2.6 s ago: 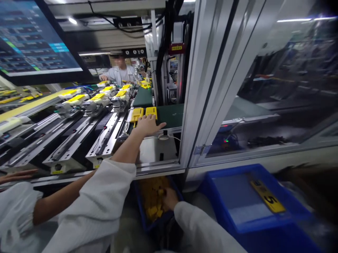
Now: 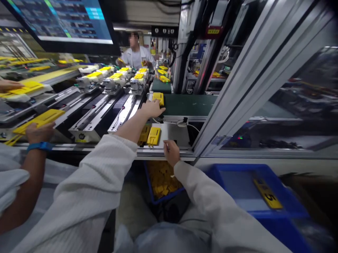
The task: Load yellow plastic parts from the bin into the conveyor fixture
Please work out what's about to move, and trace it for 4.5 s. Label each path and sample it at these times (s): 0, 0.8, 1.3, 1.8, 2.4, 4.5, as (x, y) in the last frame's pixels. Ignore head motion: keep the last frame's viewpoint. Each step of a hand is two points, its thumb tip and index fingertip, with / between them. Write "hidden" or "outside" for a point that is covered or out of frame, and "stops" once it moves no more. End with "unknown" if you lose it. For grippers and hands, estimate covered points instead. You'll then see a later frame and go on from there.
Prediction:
yellow plastic housing with prongs, marked 5: (158, 98) (174, 132) (163, 190) (168, 188) (154, 142) (149, 128)
left hand: (165, 110)/(160, 102) (173, 135)/(169, 130) (166, 179)/(164, 174) (168, 178)/(168, 177) (147, 145)/(149, 139) (193, 118)/(191, 106)
right hand: (164, 148)/(161, 146) (166, 183)/(165, 182) (174, 173)/(174, 172) (171, 176)/(167, 173) (161, 148)/(159, 142) (176, 176)/(174, 174)

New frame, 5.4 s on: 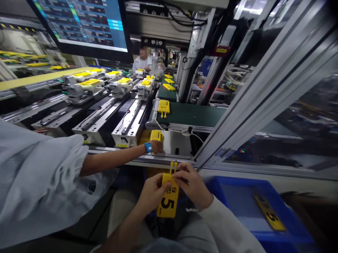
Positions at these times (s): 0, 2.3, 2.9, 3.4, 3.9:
yellow plastic housing with prongs, marked 5: (168, 197) (159, 142) stops
yellow plastic housing with prongs, marked 5: (164, 107) (164, 196) (161, 205) (159, 210) (161, 198)
small yellow plastic cap: hidden hidden (167, 187) (160, 191) (161, 187)
left hand: (172, 183)/(172, 180) (164, 185)/(161, 180) (162, 194)/(162, 188) (162, 196)/(162, 189) (161, 189)/(161, 187)
right hand: (175, 178)/(173, 176) (166, 184)/(166, 186) (169, 189)/(168, 184) (166, 192)/(163, 188) (165, 189)/(163, 185)

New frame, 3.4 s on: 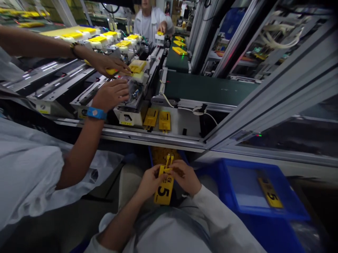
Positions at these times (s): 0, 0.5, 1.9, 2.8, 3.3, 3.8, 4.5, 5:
yellow plastic housing with prongs, marked 5: (164, 188) (167, 177) (165, 117) stops
left hand: (168, 175)/(167, 168) (167, 169)/(167, 166) (185, 130)/(183, 129) stops
right hand: (171, 172)/(168, 168) (171, 168)/(169, 165) (190, 119)/(186, 120) (189, 121)/(186, 123) stops

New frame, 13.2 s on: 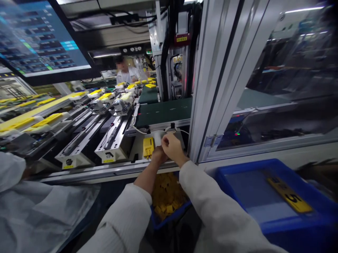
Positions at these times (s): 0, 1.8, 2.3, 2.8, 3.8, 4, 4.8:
right hand: (165, 144)/(165, 144) (171, 147)/(167, 145) stops

